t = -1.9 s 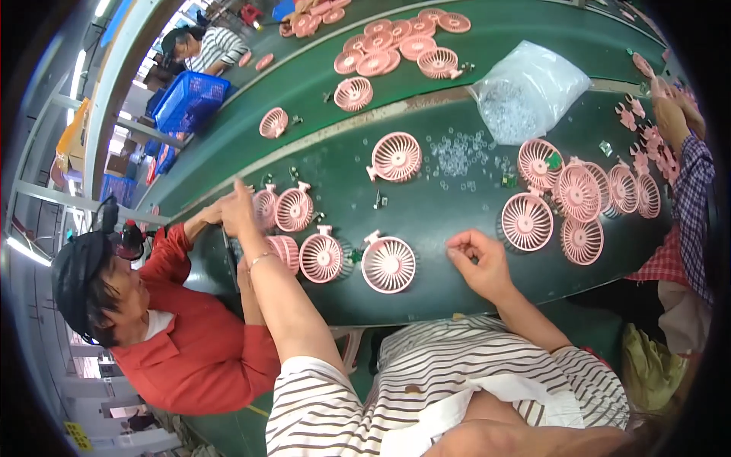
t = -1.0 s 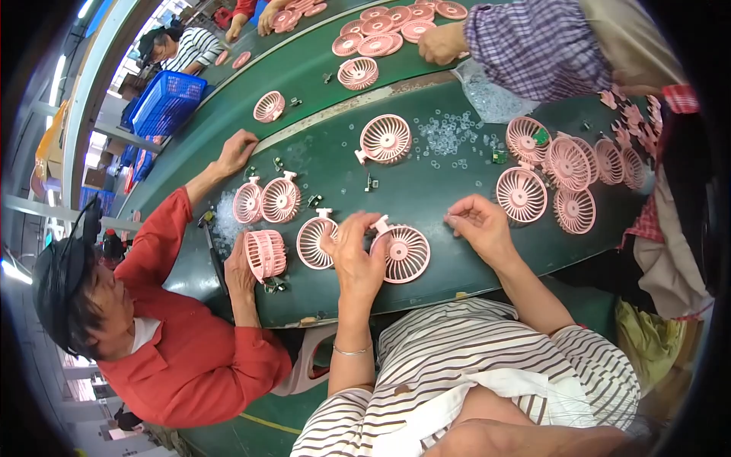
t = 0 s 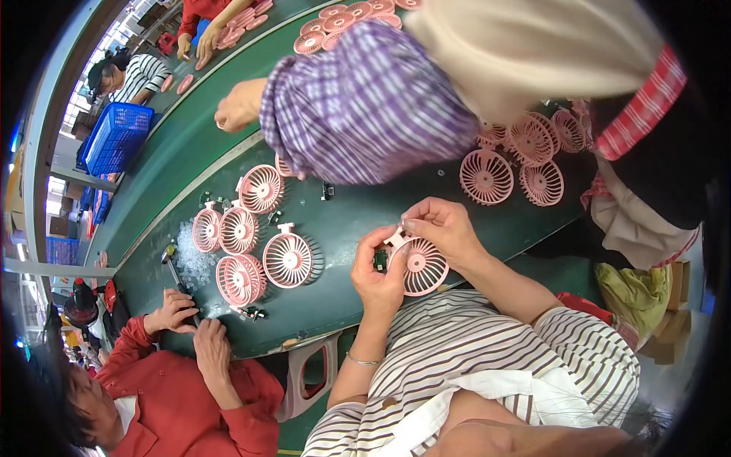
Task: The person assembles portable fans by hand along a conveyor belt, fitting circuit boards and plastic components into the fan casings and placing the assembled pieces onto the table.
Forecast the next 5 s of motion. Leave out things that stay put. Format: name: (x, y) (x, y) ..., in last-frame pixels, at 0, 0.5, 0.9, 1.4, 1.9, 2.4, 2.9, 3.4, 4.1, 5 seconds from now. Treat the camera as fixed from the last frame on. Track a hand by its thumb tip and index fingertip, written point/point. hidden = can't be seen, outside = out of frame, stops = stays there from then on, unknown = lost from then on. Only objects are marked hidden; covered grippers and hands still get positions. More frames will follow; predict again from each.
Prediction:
right hand: (407, 225)/(405, 219) (407, 225)/(405, 219) (405, 225)/(402, 222) (402, 226)/(401, 222) (403, 225)/(397, 219) (408, 225)/(399, 221) (407, 240)/(395, 227) (404, 233)/(400, 227) (435, 144)/(432, 138) (436, 152)/(435, 150)

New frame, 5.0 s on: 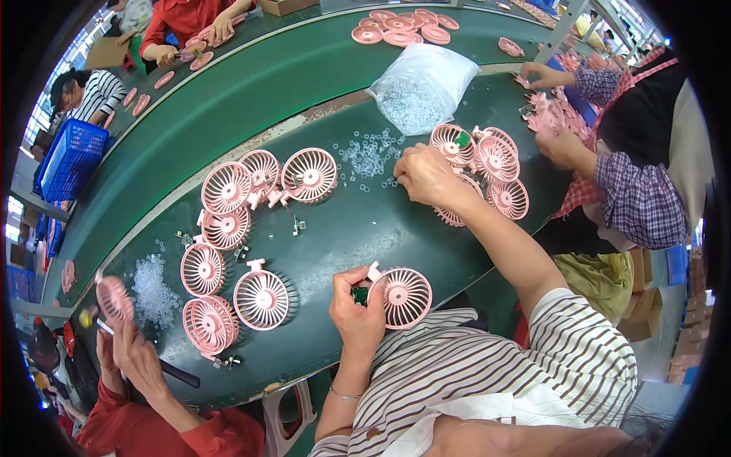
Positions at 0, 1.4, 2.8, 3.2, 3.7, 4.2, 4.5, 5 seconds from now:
pink fan casing with circuit board: (401, 297) hidden (394, 297) (394, 299) (384, 303) (389, 303) (400, 302) (461, 235)
right hand: (403, 178)/(402, 176) (403, 210)/(400, 204) (381, 260)/(375, 257) (380, 258)/(375, 256) (384, 288)/(370, 265) (387, 278)/(372, 262) (388, 276)/(375, 262) (440, 209)/(437, 205)

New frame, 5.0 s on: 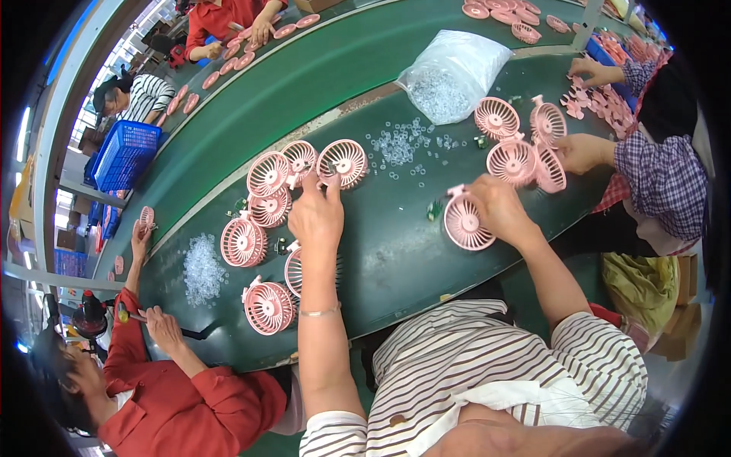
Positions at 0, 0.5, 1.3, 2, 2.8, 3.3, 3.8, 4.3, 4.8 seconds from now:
pink fan casing with circuit board: (469, 221) (434, 171) stops
pink fan casing with circuit board: (342, 163) (366, 201) (379, 213) stops
pink fan casing with circuit board: (297, 272) (297, 272) (297, 272) (297, 272) (315, 271) (343, 254) stops
pink fan casing with circuit board: (298, 160) (298, 160) (298, 160) (298, 160) (298, 160) (298, 160) (298, 160) (298, 159) (441, 265)
pink fan casing with circuit board: (268, 174) (268, 174) (258, 180) (255, 168) stops
left hand: (332, 182)/(314, 178) (338, 206)/(324, 185) (300, 190)/(272, 176) (262, 273)/(258, 261) (308, 254)/(296, 241) (303, 225)/(298, 212) (300, 192)/(283, 188) (280, 181)/(280, 174) (397, 251)/(397, 241)
right hand: (471, 197)/(469, 193) (418, 223)/(402, 208) (420, 208)/(418, 203) (566, 210)/(566, 204) (517, 208)/(516, 203) (526, 197)/(524, 190) (495, 197)/(494, 191) (484, 203)/(481, 197) (452, 207)/(445, 206)

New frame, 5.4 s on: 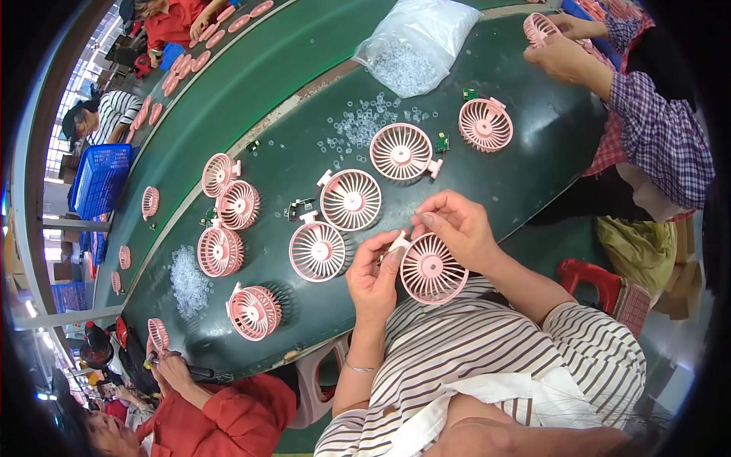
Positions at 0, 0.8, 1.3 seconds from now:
pink fan casing with circuit board: (433, 268) (423, 273) (418, 272)
left hand: (401, 249)/(394, 230) (411, 254)/(389, 243) (406, 253)/(389, 245)
right hand: (426, 218)/(419, 212) (413, 229)/(407, 222) (412, 231)/(403, 225)

